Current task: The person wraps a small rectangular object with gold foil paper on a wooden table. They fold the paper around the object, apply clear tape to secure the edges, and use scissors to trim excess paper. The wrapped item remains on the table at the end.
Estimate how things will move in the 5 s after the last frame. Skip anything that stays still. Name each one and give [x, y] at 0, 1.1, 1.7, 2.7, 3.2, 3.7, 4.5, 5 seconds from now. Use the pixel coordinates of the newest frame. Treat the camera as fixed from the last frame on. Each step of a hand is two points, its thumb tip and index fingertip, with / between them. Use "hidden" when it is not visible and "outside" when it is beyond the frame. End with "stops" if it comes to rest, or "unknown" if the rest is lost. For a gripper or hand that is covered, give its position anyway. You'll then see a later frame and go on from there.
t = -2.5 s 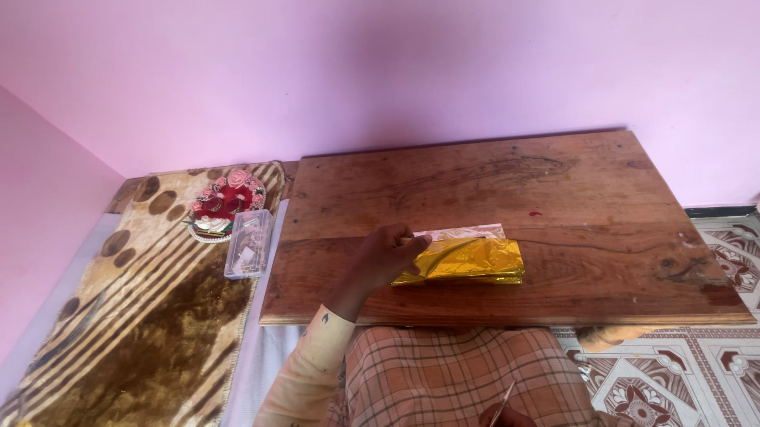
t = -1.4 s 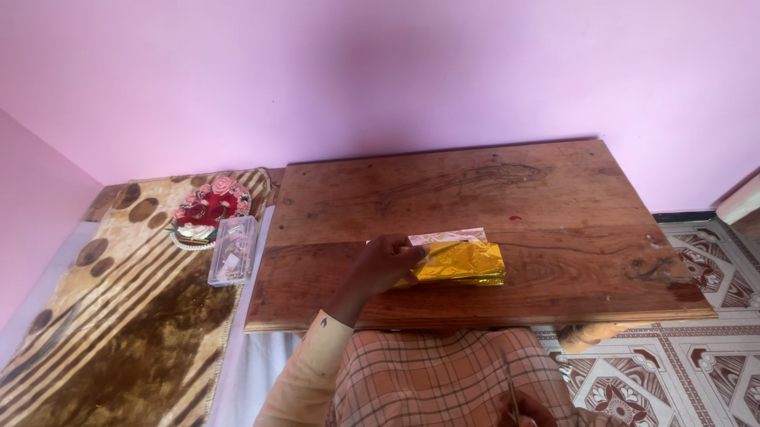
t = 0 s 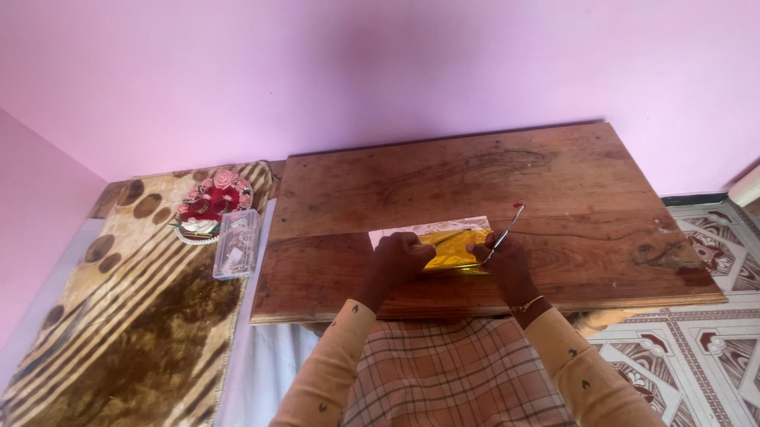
small metal scissors: [502, 236] [467, 294] [431, 286] [430, 283] [429, 283] [427, 284] [427, 296] [478, 301]
left hand: [433, 246]/[419, 251] [430, 254]/[414, 269] [426, 259]/[408, 271] [421, 261]/[412, 271] [422, 261]/[409, 272] [410, 261]/[403, 273] [407, 271]/[413, 254] [474, 326]/[455, 290]
right hand: [471, 245]/[485, 247] [457, 296]/[455, 319] [431, 283]/[409, 303] [422, 283]/[419, 303] [426, 283]/[418, 306] [415, 289]/[421, 307] [418, 304]/[420, 319] [458, 310]/[465, 305]

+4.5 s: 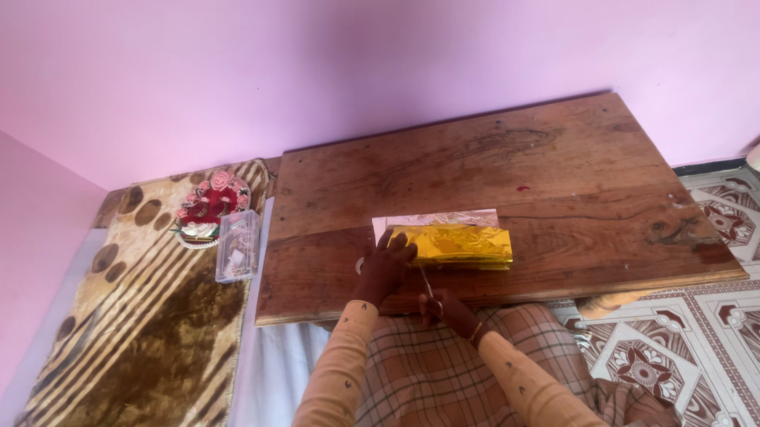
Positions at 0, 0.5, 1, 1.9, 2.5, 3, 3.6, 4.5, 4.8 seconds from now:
gold foil-wrapped package: [445, 242] [436, 245] [436, 245] [432, 249] [431, 248] [438, 250] [437, 249] [425, 256] [427, 256]
small metal scissors: [429, 289] [481, 294] [501, 277] [536, 247] stops
left hand: [408, 264]/[413, 246] [478, 321]/[457, 282] [439, 299]/[443, 269] [408, 261]/[407, 256] [407, 261]/[406, 254] [412, 265]/[411, 256] [417, 272]/[417, 257] [422, 222]/[422, 219] [422, 233]/[423, 227]
right hand: [422, 296]/[425, 311] [462, 303]/[469, 296] [442, 295]/[440, 289] [419, 266]/[419, 257] [429, 266]/[427, 264] [449, 279]/[448, 276] [499, 277]/[492, 269] [451, 242]/[454, 241] [458, 237]/[459, 238]

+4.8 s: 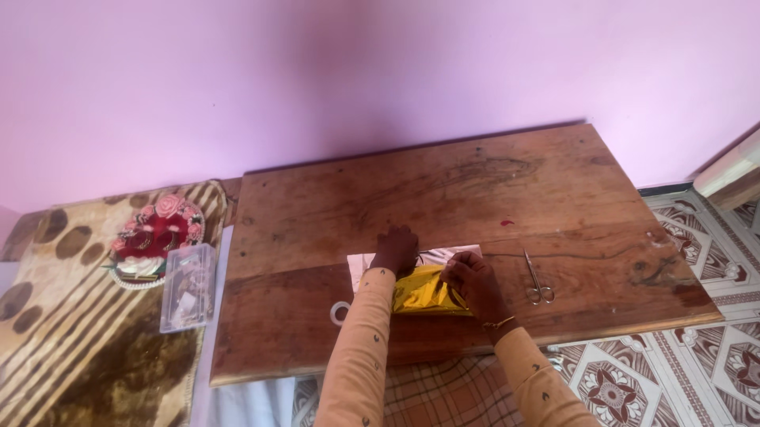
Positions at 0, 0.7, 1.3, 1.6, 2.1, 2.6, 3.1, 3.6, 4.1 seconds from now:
gold foil-wrapped package: [419, 285] [422, 288] [430, 289] stops
left hand: [411, 257]/[411, 250] [405, 264]/[405, 267] [422, 269]/[420, 269] [430, 285]/[418, 271] [433, 314]/[419, 276] [432, 315]/[421, 275] [436, 315]/[426, 275] [436, 309]/[425, 272] [431, 304]/[423, 264]
right hand: [452, 264]/[453, 266] [461, 281]/[467, 271] [438, 273]/[441, 261] [445, 263]/[449, 253] [468, 239]/[497, 206] [489, 241]/[523, 202] [474, 241]/[506, 195] [489, 267]/[516, 223] [489, 263]/[506, 235]

